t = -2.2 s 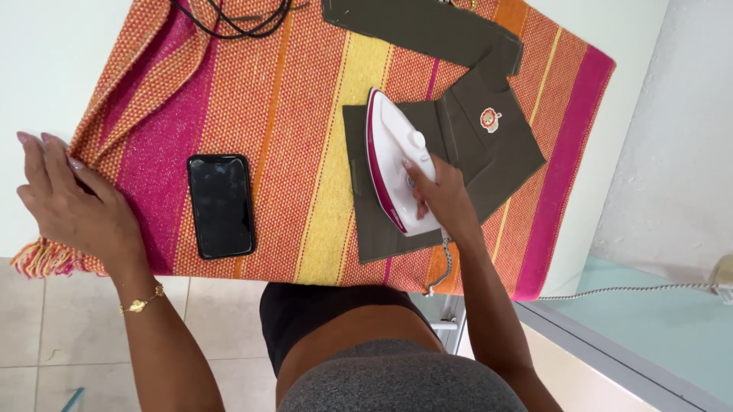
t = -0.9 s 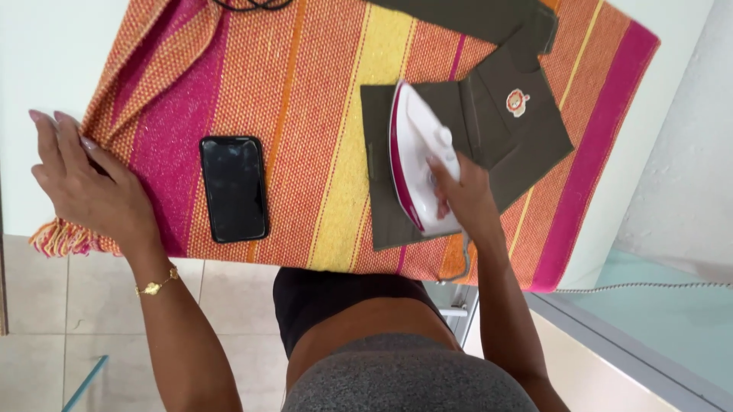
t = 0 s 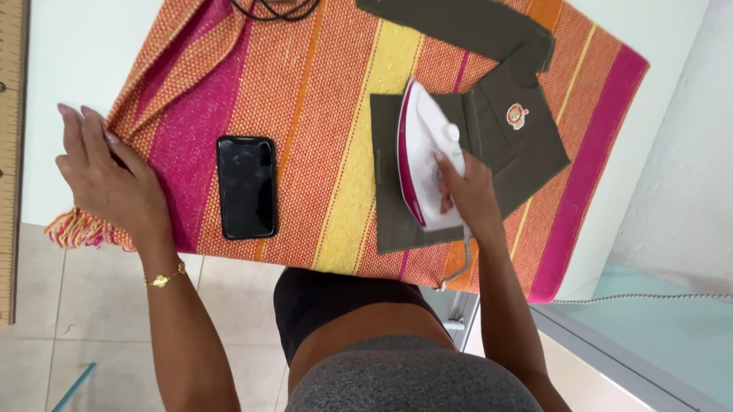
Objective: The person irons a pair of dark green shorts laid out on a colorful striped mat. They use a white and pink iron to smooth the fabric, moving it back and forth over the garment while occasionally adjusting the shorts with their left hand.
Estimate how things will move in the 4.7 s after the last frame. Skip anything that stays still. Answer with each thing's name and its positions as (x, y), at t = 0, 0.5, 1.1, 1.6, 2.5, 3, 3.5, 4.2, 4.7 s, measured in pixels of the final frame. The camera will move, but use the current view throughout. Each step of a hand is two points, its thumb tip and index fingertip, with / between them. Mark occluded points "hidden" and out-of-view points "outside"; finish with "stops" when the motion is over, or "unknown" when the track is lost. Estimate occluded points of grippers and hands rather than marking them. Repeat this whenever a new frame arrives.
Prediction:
white and pink iron: (432, 157) (435, 173) (435, 149) (430, 154) (429, 170) (436, 171) (435, 156) (439, 168) (448, 158)
right hand: (435, 157)/(447, 190) (439, 167)/(450, 198) (438, 144)/(446, 174) (435, 150)/(442, 177) (436, 162)/(442, 191) (438, 163)/(446, 193) (438, 146)/(447, 181) (442, 156)/(451, 193) (451, 150)/(456, 186)

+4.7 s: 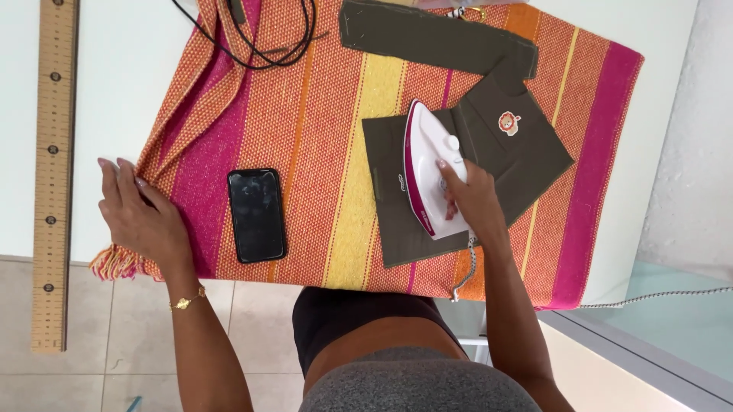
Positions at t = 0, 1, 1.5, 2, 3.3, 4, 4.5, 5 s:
white and pink iron: (436, 171) (423, 173) (420, 163) (419, 183) (415, 168) (423, 173) (435, 184) (441, 182)
right hand: (438, 163)/(448, 196) (424, 163)/(437, 190) (420, 157)/(434, 184) (421, 172)/(436, 200) (418, 162)/(429, 186) (424, 164)/(437, 193) (436, 172)/(445, 199) (441, 170)/(448, 197)

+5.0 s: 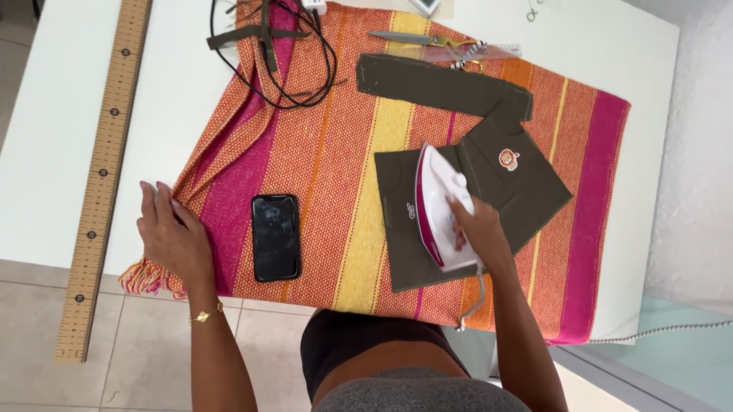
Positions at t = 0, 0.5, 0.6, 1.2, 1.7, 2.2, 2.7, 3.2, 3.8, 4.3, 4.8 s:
white and pink iron: (446, 208) (436, 193) (435, 204) (427, 193) (429, 206) (427, 198) (430, 206) (435, 206) (444, 210) (451, 205) (451, 202)
right hand: (446, 197)/(453, 223) (438, 183)/(444, 209) (437, 192)/(444, 218) (430, 185)/(437, 208) (430, 196)/(439, 221) (429, 189)/(438, 213) (430, 195)/(440, 221) (435, 196)/(445, 222) (443, 201)/(451, 227) (450, 195)/(457, 222) (453, 191)/(460, 220)

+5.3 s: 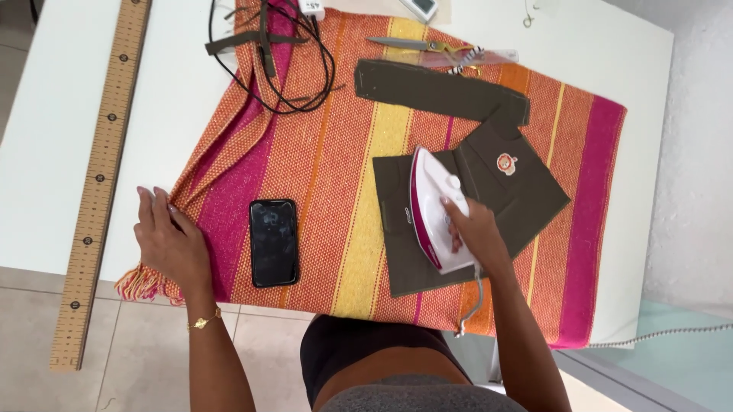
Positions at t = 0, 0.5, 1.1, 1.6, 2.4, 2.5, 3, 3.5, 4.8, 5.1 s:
white and pink iron: (441, 211) (431, 195) (428, 205) (427, 205) (429, 222) (444, 245) (521, 232) (525, 223) (532, 235) (541, 248)
left hand: (170, 206)/(162, 192) (171, 206)/(159, 191) (171, 208)/(160, 191) (172, 206)/(161, 190) (167, 206)/(163, 188) (168, 207)/(163, 188) (292, 230)/(290, 210) (355, 228)/(355, 212) stops
right hand: (443, 198)/(450, 225) (433, 188)/(441, 214) (425, 198)/(436, 222) (425, 197)/(436, 222) (432, 218)/(447, 239) (452, 242)/(458, 256) (528, 228)/(529, 242) (529, 219)/(529, 234) (536, 229)/(533, 237) (545, 239)/(543, 248)

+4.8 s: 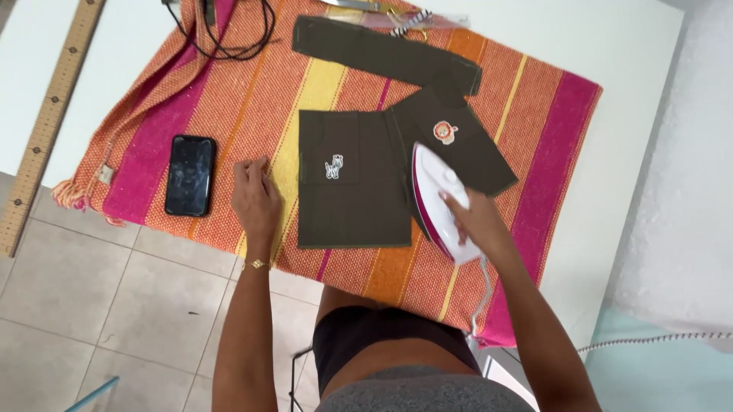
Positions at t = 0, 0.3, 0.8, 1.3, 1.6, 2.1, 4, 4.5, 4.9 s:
white and pink iron: (444, 205) (454, 220) (446, 204) (451, 218) (446, 210) (468, 157) (459, 141) (455, 121) (450, 126)
right hand: (443, 195)/(450, 210) (453, 208)/(460, 223) (448, 196)/(454, 212) (448, 203)/(455, 214) (446, 202)/(453, 211) (471, 146)/(482, 165) (458, 117)/(473, 137) (459, 109)/(470, 127) (450, 106)/(461, 126)

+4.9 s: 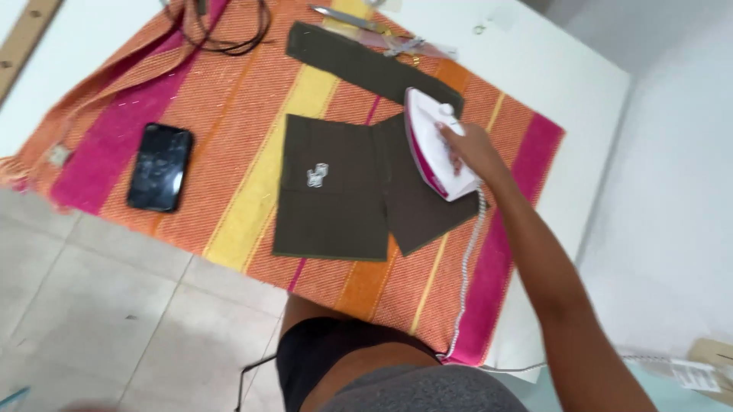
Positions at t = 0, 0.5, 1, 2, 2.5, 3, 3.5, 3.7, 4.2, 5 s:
white and pink iron: (439, 144) (444, 153) (440, 142) (440, 140) (442, 152) (459, 183) (450, 215) (346, 199) (315, 182) (313, 169)
right hand: (441, 125)/(448, 146) (448, 132)/(454, 152) (444, 126)/(452, 149) (444, 126)/(451, 150) (445, 134)/(453, 158) (466, 171)/(471, 191) (455, 212)/(458, 228) (353, 196)/(361, 212) (314, 172)/(324, 196) (315, 164)/(325, 192)

